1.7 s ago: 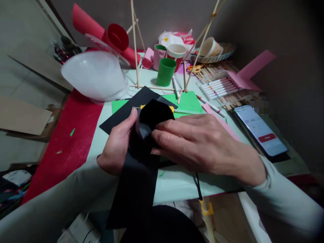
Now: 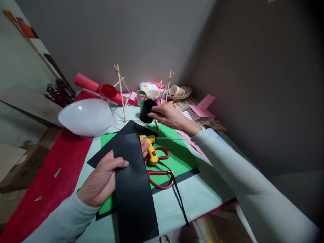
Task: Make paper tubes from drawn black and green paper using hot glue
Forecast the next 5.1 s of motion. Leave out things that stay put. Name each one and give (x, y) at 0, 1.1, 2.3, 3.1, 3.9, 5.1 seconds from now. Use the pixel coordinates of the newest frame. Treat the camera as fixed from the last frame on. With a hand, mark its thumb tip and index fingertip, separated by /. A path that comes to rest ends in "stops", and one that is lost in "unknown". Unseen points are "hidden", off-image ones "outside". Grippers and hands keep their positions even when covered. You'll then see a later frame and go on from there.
black paper piece: (133, 186) (137, 180) (148, 187) (151, 178) (146, 162) (141, 161)
left hand: (135, 162)/(138, 140) (138, 162)/(134, 135) (138, 157)/(140, 153) (141, 156)/(140, 152) (143, 154)/(142, 147) (137, 154)/(140, 151)
right hand: (148, 115)/(157, 120) (138, 164)/(149, 162) (155, 153)/(146, 157) (149, 157)/(150, 142) (151, 150)/(150, 147) (153, 160)/(143, 159)

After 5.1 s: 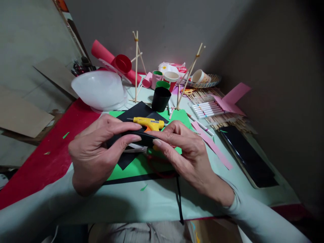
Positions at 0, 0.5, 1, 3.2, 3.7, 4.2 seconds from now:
black paper piece: (142, 138) (141, 153) (147, 131) (130, 125) (115, 105) (110, 101)
left hand: (139, 130)/(142, 127) (143, 130)/(144, 132) (147, 135)/(143, 151) (138, 131)/(120, 161) (120, 112)/(113, 136) (121, 105)/(112, 137)
right hand: (156, 142)/(144, 138) (147, 142)/(148, 151) (161, 124)/(154, 130) (230, 105)/(203, 117) (161, 155)/(161, 148) (162, 162)/(154, 137)

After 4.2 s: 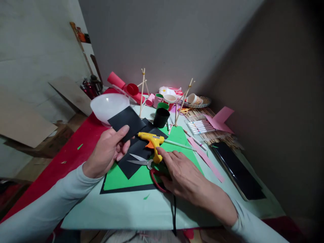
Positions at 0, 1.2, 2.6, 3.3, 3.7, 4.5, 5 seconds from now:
black paper piece: (127, 122) (125, 122) (131, 124) (136, 130) (138, 132) (146, 141) (148, 143)
red-handled scissors: (153, 165) (172, 154) (174, 155) (174, 150) stops
left hand: (134, 125)/(125, 149) (130, 124)/(125, 146) (135, 129)/(127, 157) (147, 137)/(136, 163) (148, 140)/(137, 164) (155, 147)/(144, 173) (155, 149)/(145, 177)
right hand: (163, 173)/(156, 150) (171, 149)/(158, 144) (183, 163)/(161, 169) (181, 157)/(163, 165) (173, 159)/(163, 167) (176, 157)/(163, 159) (173, 159)/(163, 156)

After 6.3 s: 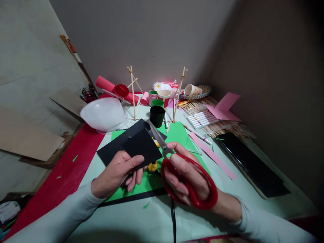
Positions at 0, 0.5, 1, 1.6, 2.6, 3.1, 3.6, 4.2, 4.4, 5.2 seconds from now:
black paper piece: (142, 147) (151, 186) (155, 176) (149, 164) (139, 144) (117, 128) (124, 131) (130, 138) (124, 132) (124, 131)
red-handled scissors: (169, 155) (172, 149) (171, 147) (171, 148) (180, 138) (175, 162) (174, 163) (178, 158) (177, 159) (174, 161)
left hand: (149, 154)/(140, 184) (150, 201)/(142, 190) unknown
right hand: (172, 152)/(166, 152) (164, 164)/(167, 143) (158, 166)/(166, 144) (157, 163)/(169, 143) (170, 145)/(175, 139) (177, 164)/(162, 180) (171, 168)/(158, 184) (181, 163)/(168, 177) unknown

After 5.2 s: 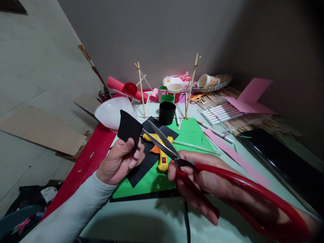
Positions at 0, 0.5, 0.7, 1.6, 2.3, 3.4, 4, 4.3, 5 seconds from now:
black paper piece: (130, 129) (142, 141) (144, 141) (151, 152) (144, 140) (206, 114) (203, 109) (203, 101) (213, 116)
red-handled scissors: hidden hidden hidden (184, 170) (244, 163) (287, 175) (272, 166) (259, 164) (256, 160)
left hand: (139, 139)/(140, 149) (150, 150)/(147, 164) (154, 151)/(150, 167) (164, 162)/(154, 175) (157, 149)/(144, 167) (206, 117)/(201, 113) (200, 114)/(203, 99) (199, 100)/(197, 96) (211, 111)/(205, 110)

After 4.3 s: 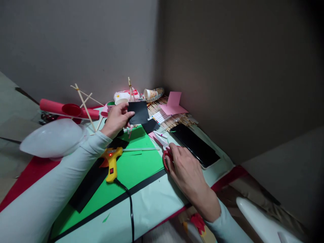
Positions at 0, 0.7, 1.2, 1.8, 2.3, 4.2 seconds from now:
black paper piece: (138, 113) (152, 121) (136, 106) (65, 151) (59, 154) (77, 158)
red-handled scissors: (167, 151) (166, 149) (164, 148) (145, 157) stops
left hand: (135, 113)/(133, 110) (149, 119)/(147, 118) (130, 105)/(127, 109) (64, 160)/(59, 159) (55, 161)/(53, 163) (73, 166)/(74, 165)
right hand: (167, 155)/(168, 151) (168, 154)/(169, 150) (167, 154)/(169, 152) (136, 164)/(142, 159) (110, 167)/(120, 169) unknown

